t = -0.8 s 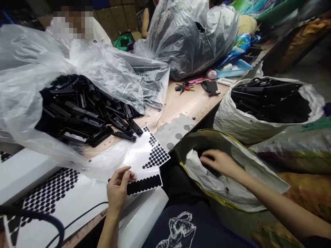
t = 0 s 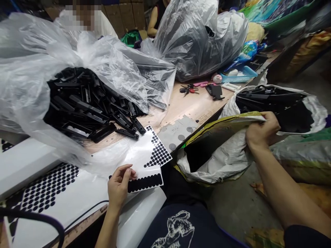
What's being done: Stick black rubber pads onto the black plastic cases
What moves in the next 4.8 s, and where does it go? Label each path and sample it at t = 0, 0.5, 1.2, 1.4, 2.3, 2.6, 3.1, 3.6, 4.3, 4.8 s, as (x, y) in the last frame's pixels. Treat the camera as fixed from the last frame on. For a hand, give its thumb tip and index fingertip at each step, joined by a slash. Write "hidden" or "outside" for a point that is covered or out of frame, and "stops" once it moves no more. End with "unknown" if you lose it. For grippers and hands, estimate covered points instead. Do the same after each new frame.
white woven sack with yellow rim: (217, 150) (230, 150) (173, 176) stops
backing sheet with oblong black pads: (143, 182) (144, 181) (146, 187) (141, 188) (132, 202) (139, 189) (143, 195) (143, 200) (149, 213) (149, 213)
black plastic case: (127, 134) (127, 134) (128, 134) (130, 134) (128, 170) (103, 187) (108, 180) (108, 181) (115, 184) (113, 179)
oblong black rubber pad: hidden hidden hidden hidden hidden hidden (119, 179) (123, 186) (121, 184) (119, 182)
left hand: (131, 167)/(132, 166) (133, 169)/(134, 167) (142, 177)/(144, 177) (132, 174)/(137, 172) (103, 176)/(115, 176) (86, 185)/(86, 195) (87, 185)/(88, 184) (88, 183)/(89, 178) (92, 190)/(100, 178) (93, 184)/(102, 172)
right hand: (258, 120)/(255, 115) (198, 159)/(202, 148) (132, 141)/(135, 137) (127, 141)/(134, 142) (123, 163)/(124, 165) (121, 181)/(121, 178) (120, 180)/(122, 179) (126, 185)/(127, 186) (121, 176)/(121, 173) (120, 180)/(123, 179)

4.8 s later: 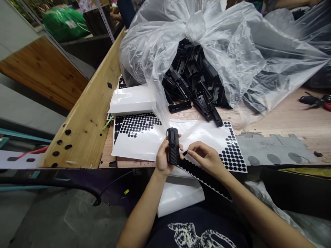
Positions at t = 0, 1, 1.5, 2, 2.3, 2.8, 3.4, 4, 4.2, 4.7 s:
black plastic case: (173, 146) (183, 150) (182, 150) (182, 151) (183, 152) (183, 152) (187, 153) (184, 150) stops
oblong black rubber pad: (185, 152) (190, 140) (188, 141) (188, 141) (189, 142) (190, 142) hidden hidden hidden hidden
round black rubber pad: hidden hidden hidden hidden hidden hidden hidden (199, 144) (188, 147) (187, 148)
left hand: (169, 139)/(177, 135) (185, 142)/(193, 144) (184, 142)/(193, 144) (184, 143)/(194, 144) (185, 144)/(195, 144) (186, 145)/(195, 147) (189, 144)/(192, 152) (182, 141)/(191, 150) (184, 141)/(189, 146) (184, 141)/(189, 147)
right hand: (188, 151)/(189, 152) (194, 138)/(196, 141) (191, 138)/(193, 141) (191, 138)/(193, 140) (191, 139)/(193, 141) (193, 140)/(193, 141) (227, 136)/(226, 138) (202, 142)/(202, 146) (187, 146)/(190, 149) (186, 148)/(189, 150)

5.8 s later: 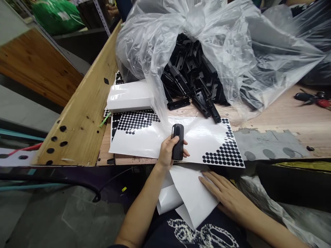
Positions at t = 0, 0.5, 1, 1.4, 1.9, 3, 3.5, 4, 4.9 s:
backing sheet with oblong black pads: (195, 191) (203, 161) (186, 151) (185, 151) (184, 145) (185, 154) stops
black plastic case: (178, 142) (160, 137) (145, 140) (143, 146) (149, 149) (184, 138) stops
black plastic case: (214, 112) (214, 112) (214, 112) (214, 112) (214, 112) (227, 110) (192, 146) stops
oblong black rubber pad: hidden hidden hidden hidden hidden hidden hidden (214, 140) (197, 134)
left hand: (180, 136)/(183, 140) (175, 149)/(170, 128) (162, 141)/(155, 133) (160, 146)/(152, 137) (161, 153)/(153, 141) (183, 134)/(189, 137) (196, 146)/(192, 132) (188, 139)/(188, 131) (189, 139)/(190, 131)
right hand: (221, 199)/(202, 182) (211, 149)/(203, 140) (194, 160)/(189, 144) (192, 164)/(187, 146) (192, 154)/(189, 144) (241, 112)/(235, 115) (206, 130)/(204, 123) (217, 140)/(217, 141) (201, 131)/(202, 134)

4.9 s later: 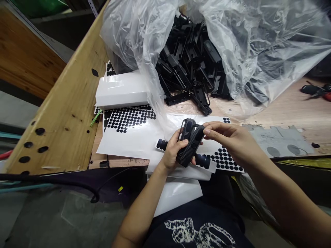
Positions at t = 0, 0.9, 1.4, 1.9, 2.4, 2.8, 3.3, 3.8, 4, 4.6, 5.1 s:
black plastic case: (185, 135) (186, 136) (185, 136) (184, 136) (180, 134) (180, 133) (179, 134) (173, 132) stops
black plastic case: (190, 145) (191, 146) (191, 147) (192, 145) (189, 141) (189, 142) (187, 142) (182, 137) (183, 134) stops
black plastic case: hidden hidden hidden hidden hidden hidden hidden (202, 109) (199, 152) (186, 145) (188, 143)
round black rubber pad: hidden hidden hidden (220, 150) (194, 141) (192, 140) hidden hidden hidden hidden hidden
left hand: (189, 139)/(190, 129) (190, 141)/(191, 130) (189, 141)/(189, 130) (190, 139)/(187, 129) (185, 136)/(183, 128) (186, 136)/(184, 128) (194, 141)/(184, 129) (180, 130)/(181, 130) (178, 131)/(181, 131) (186, 136)/(181, 130) (186, 134)/(181, 129)
right hand: (203, 131)/(204, 134) (205, 134)/(203, 134) (222, 136)/(221, 136) (218, 148)/(222, 151) (193, 141)/(195, 143) (190, 141)/(195, 143) (197, 125)/(200, 126) (217, 117)/(211, 119) (215, 137)/(205, 139) (229, 133)/(228, 134) (212, 140)/(211, 141)

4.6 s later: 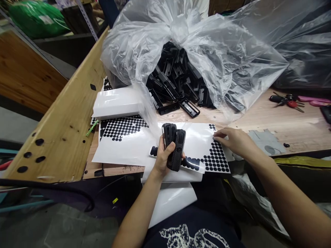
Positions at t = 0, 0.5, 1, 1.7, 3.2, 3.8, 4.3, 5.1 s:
round black rubber pad: hidden (196, 144) (181, 145) (179, 145) hidden hidden hidden hidden
right hand: (215, 138)/(215, 138) (196, 143)/(197, 145) (181, 146)/(184, 148) (177, 147)/(182, 146) (185, 137)/(186, 138) (182, 137)/(184, 139) (181, 137)/(184, 139) (181, 138)/(182, 122)

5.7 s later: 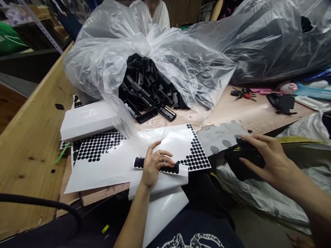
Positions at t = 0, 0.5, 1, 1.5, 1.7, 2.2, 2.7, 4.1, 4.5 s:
black plastic case: (167, 112) (167, 112) (167, 139) (155, 151) (156, 153) (157, 152) (158, 152) (160, 154) (161, 155)
round black rubber pad: hidden hidden hidden hidden (192, 131) (178, 141) (157, 151) hidden hidden
oblong black rubber pad: hidden hidden hidden hidden hidden hidden hidden (171, 149) (162, 145)
left hand: (160, 150)/(160, 142) (160, 150)/(160, 144) (145, 147)/(156, 140) (151, 148)/(162, 152) (149, 149)/(165, 154) (151, 149)/(166, 154) (152, 150)/(163, 154) (153, 152)/(164, 151) (154, 153)/(166, 152)
right hand: (241, 156)/(239, 137) (176, 128)/(175, 121) (179, 134)/(180, 140) (194, 131)/(193, 130) (194, 132)/(194, 134) (176, 140)/(179, 142) (156, 150)/(160, 152) (170, 148)/(173, 148) (163, 142)/(166, 143)

